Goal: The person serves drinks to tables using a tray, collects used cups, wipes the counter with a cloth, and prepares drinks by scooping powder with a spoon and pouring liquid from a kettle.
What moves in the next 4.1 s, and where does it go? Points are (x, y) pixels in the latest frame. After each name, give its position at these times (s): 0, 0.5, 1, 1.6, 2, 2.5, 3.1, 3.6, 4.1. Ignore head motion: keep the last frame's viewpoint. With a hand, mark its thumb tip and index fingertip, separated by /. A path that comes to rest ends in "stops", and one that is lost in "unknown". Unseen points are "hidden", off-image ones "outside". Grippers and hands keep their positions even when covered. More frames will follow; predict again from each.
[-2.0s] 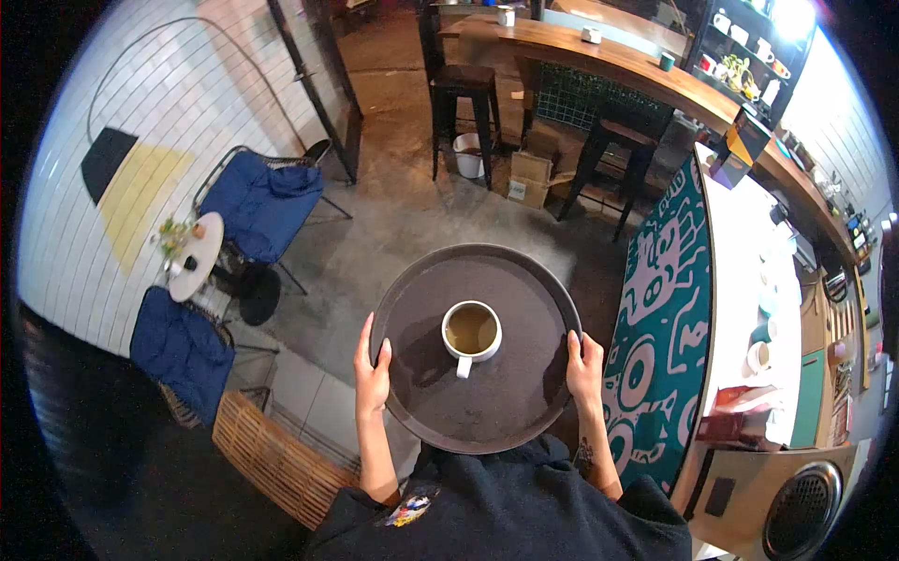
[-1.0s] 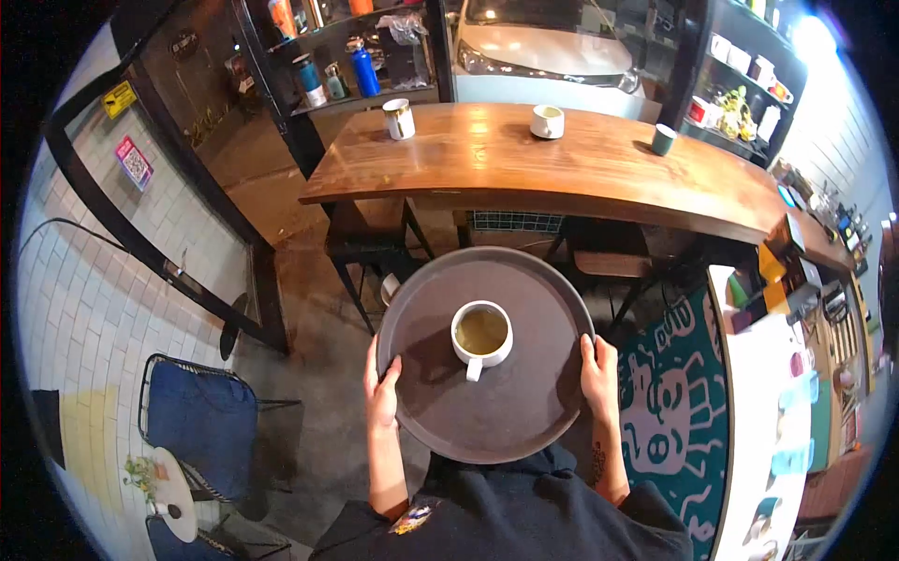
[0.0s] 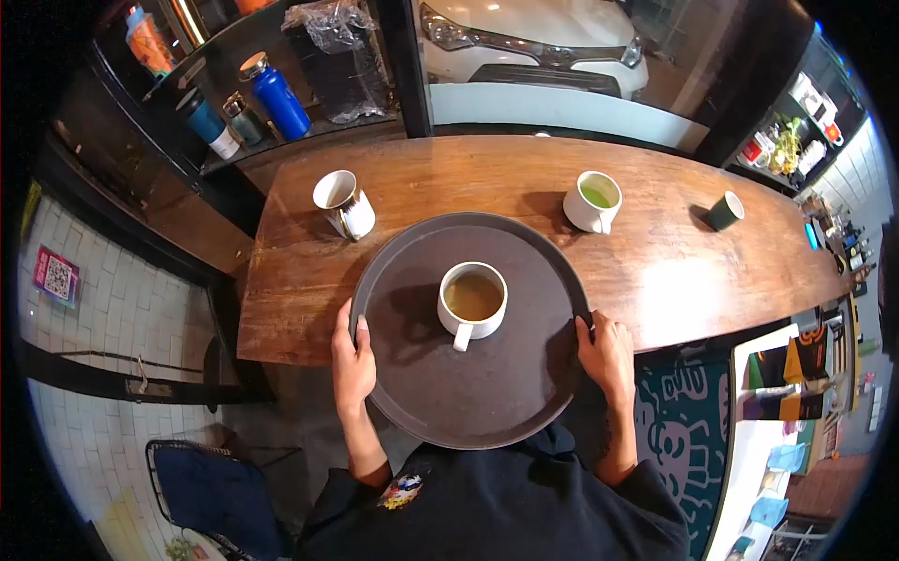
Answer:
round brown serving tray: (471, 331) (485, 317) (495, 307) (504, 313) (503, 315) (505, 314) (506, 315) (512, 330) (544, 375)
white mug of brown tea: (472, 300) (489, 294) (494, 286) (497, 287) (504, 282) (599, 194) (604, 200) stops
white mug with green drink residue: (593, 202) (593, 202) (617, 210) (666, 235) (677, 237) (677, 237) (677, 237) (670, 242) (684, 267)
left hand: (361, 314)/(353, 294) (376, 309)/(367, 292) (385, 299)/(377, 284) (394, 307)/(386, 291) (394, 309)/(385, 293) (394, 308)/(387, 292) (404, 310)/(401, 298) (410, 353)/(412, 341) (468, 443)/(476, 415)
right hand: (582, 317)/(592, 323) (588, 222)/(626, 175) (609, 220)/(633, 185) (640, 241)/(667, 196) (526, 314)/(500, 241) (593, 204)/(615, 172) (610, 202)/(643, 177) (675, 254)/(664, 268) (689, 268)/(678, 283)

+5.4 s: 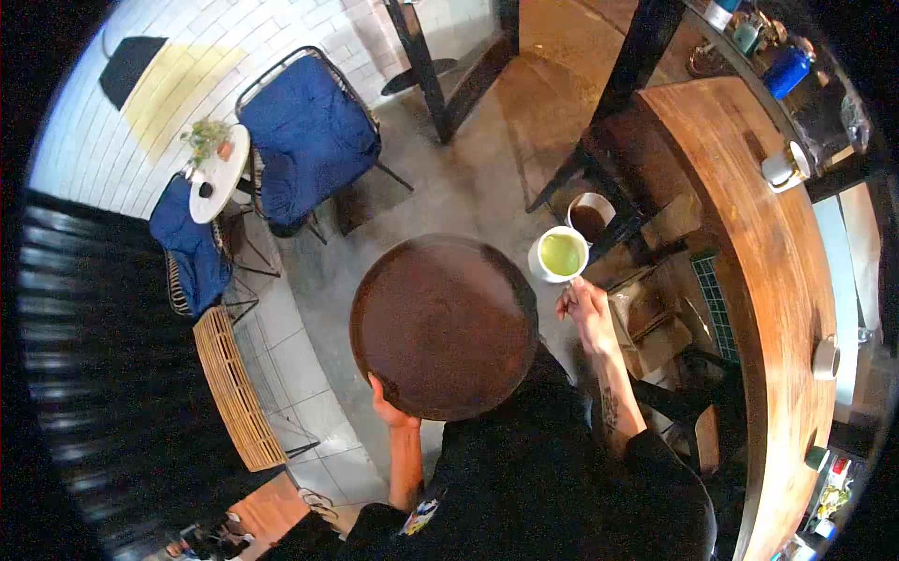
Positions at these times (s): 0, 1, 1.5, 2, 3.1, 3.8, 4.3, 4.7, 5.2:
round brown serving tray: (444, 327) (507, 276) (508, 256) (499, 257) (377, 162) (390, 110) (414, 99) (430, 90) (459, 84)
white mug with green drink residue: (559, 255) (590, 223) (588, 221) (579, 209) (373, 158) (380, 107) (410, 95) (427, 85) (458, 84)
black-framed glass door: (457, 49) (457, 49) (457, 49) (457, 49) (457, 49) outside outside outside outside
left hand: (373, 372)/(389, 348) (449, 274)/(464, 277) (452, 254)/(464, 258) (446, 251)/(459, 258) (313, 198)/(332, 187) (341, 152)/(356, 141) (355, 127)/(372, 121) (366, 106)/(384, 102) (395, 80)/(408, 86)
right hand: (577, 275)/(567, 296) (598, 227)/(596, 232) (598, 221)/(597, 227) (588, 229)/(582, 232) (427, 57)/(434, 47) (433, 14)/(430, 9) (479, 20)/(484, 9) (535, 9)/(542, 7) (594, 26)/(596, 28)

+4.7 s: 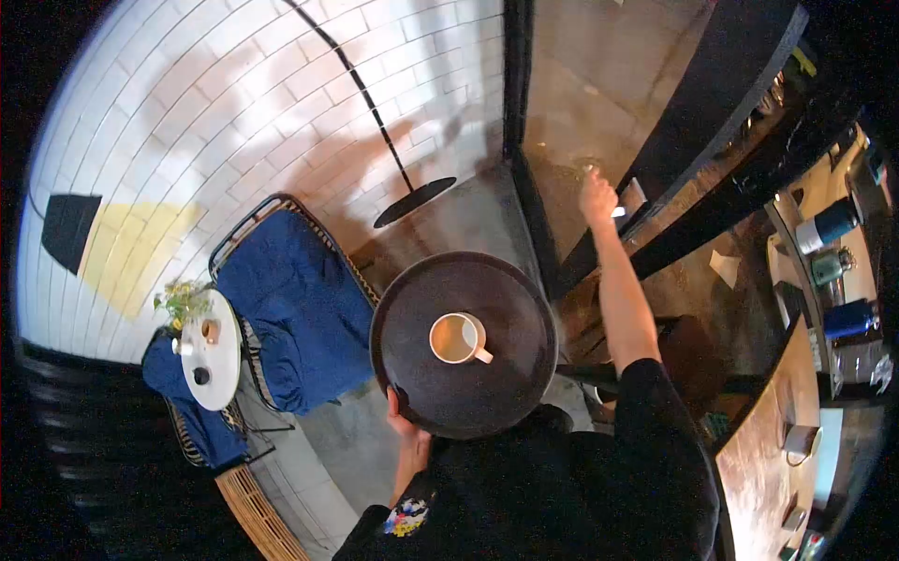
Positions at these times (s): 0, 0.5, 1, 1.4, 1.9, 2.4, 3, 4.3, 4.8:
round brown serving tray: (464, 345) (504, 327) (518, 326) (510, 329) (517, 326) (545, 431) outside outside outside
white mug with green drink residue: (458, 338) (497, 330) (510, 331) (500, 331) (508, 326) (542, 412) outside outside outside
black-framed glass door: (611, 112) (634, 110) (634, 120) (631, 112) (639, 99) (639, 99) (639, 99) hidden hidden
left hand: (387, 385)/(406, 367) (417, 346)/(433, 338) (430, 335)/(448, 329) (427, 342)/(444, 335) (429, 330)/(452, 323) (476, 357)/(500, 364) outside outside outside
right hand: (586, 174)/(594, 168) (649, 183)/(650, 184) (659, 180)/(661, 180) (674, 166)/(676, 162) (636, 273)/(618, 275) (607, 461)/(602, 446) outside outside outside

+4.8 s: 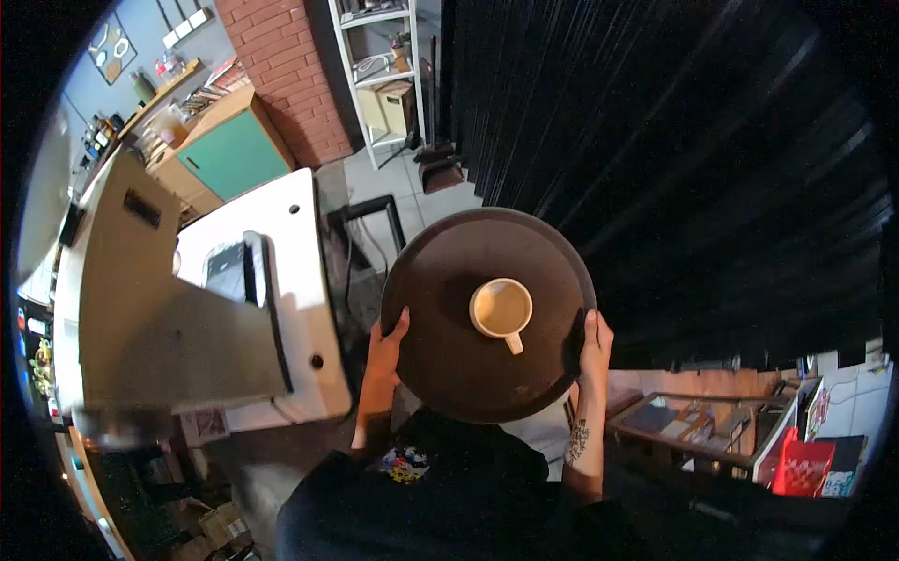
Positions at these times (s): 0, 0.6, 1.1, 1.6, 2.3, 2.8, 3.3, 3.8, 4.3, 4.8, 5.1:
round brown serving tray: (489, 316) (459, 156) (358, 96) (264, 101) (213, 121) (212, 114) (217, 116) (201, 111) hidden hidden hidden
white mug with green drink residue: (500, 309) (472, 168) (369, 107) (278, 113) (224, 133) (225, 123) (225, 115) (181, 153) (146, 241) (180, 291) (192, 305)
left hand: (404, 306)/(405, 307) (392, 177)/(401, 183) (322, 128)/(326, 138) (242, 134)/(246, 143) (198, 154)/(201, 157) (201, 146)/(203, 150) (207, 144)/(205, 157) (173, 170)/(175, 176) (141, 229)/(139, 251) (169, 274)/(170, 300) (177, 290)/(184, 315)
right hand: (596, 307)/(582, 309) (536, 139)/(528, 145) (401, 69)/(397, 79) (299, 78)/(299, 84) (241, 106)/(244, 105) (238, 99)/(239, 97) (225, 110)/(224, 115) (183, 145)/(186, 147) (141, 222)/(150, 216) (163, 277)/(172, 267) (174, 294)/(180, 284)

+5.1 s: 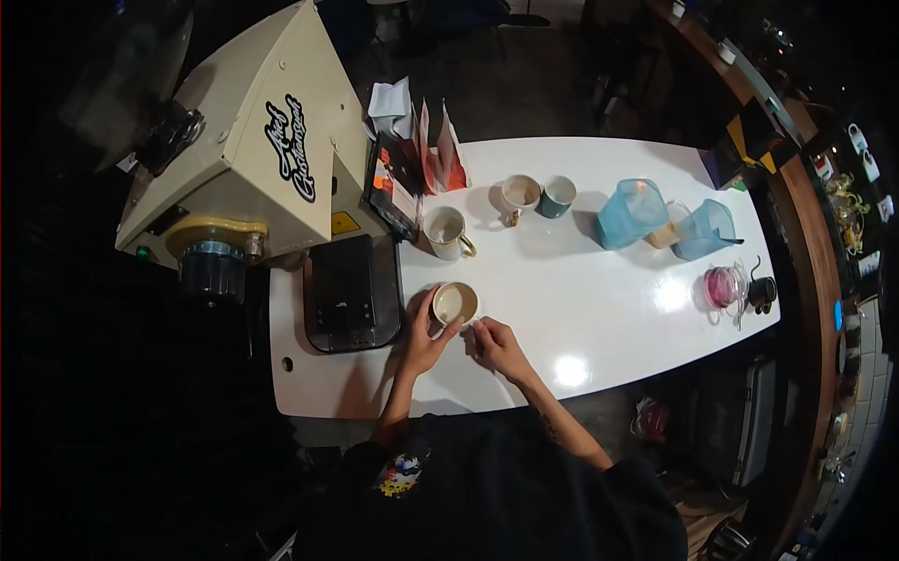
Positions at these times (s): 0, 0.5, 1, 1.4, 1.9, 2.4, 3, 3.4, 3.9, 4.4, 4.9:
white mug with green drink residue: (454, 306) (443, 280) stops
small dark green cup with white interior: (556, 196) (556, 196) (558, 198) (584, 252) (630, 317) (638, 333) (654, 339) (658, 342) (685, 316) (691, 307) (691, 307)
cream mug with copper handle: (520, 195) (520, 195) (520, 195) (521, 194) (522, 194) (540, 227) (596, 294) (613, 299) (636, 286) (653, 287) (653, 287)
left hand: (461, 320)/(440, 281) (449, 292)/(423, 259) (515, 280)/(498, 247) (542, 227)/(518, 216) (541, 228)/(520, 216) (564, 252)/(554, 253) (596, 321)/(590, 325) (610, 324)/(605, 329) (635, 311)/(630, 316) (664, 291)/(657, 286) (751, 310)/(751, 304)
right hand: (476, 319)/(473, 336) (540, 250)/(554, 238) (542, 210)/(565, 186) (568, 263)/(594, 239) (610, 323)/(638, 306) (618, 335)/(647, 324) (634, 341)/(661, 332) (639, 343)/(668, 334) (661, 321)/(687, 310) (772, 313)/(777, 311) (766, 303)/(773, 300)

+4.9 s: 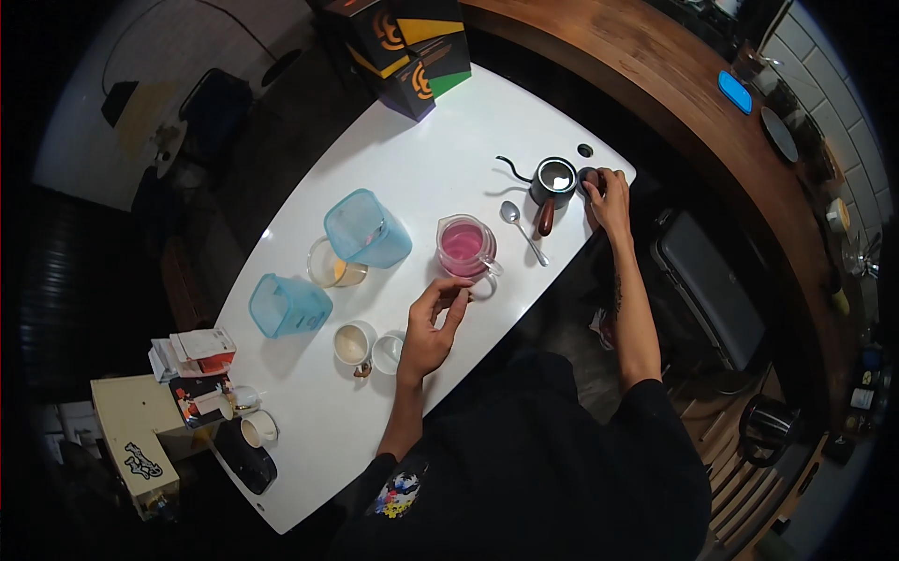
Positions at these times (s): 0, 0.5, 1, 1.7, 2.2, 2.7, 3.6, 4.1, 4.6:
small round kettle lid: (591, 180) (564, 171) (559, 174) stops
long metal spoon: (367, 244) (367, 244) (367, 244) (367, 244) (360, 241) (359, 234) (331, 233) (310, 271) (319, 291)
left hand: (464, 294)/(468, 279) (467, 293)/(470, 280) (451, 298)/(453, 283) (377, 358)/(352, 336) (407, 359)/(376, 332) (403, 337)/(370, 311) (352, 303)/(300, 283) (357, 269)/(302, 255) (360, 277)/(318, 270)
right hand: (588, 180)/(598, 166) (560, 175)/(568, 157) (553, 177)/(563, 153) (421, 255)/(414, 229) (379, 234)/(376, 217) (374, 227)/(367, 216) (372, 222)/(364, 212) (353, 259)/(352, 253) (336, 298)/(339, 292)

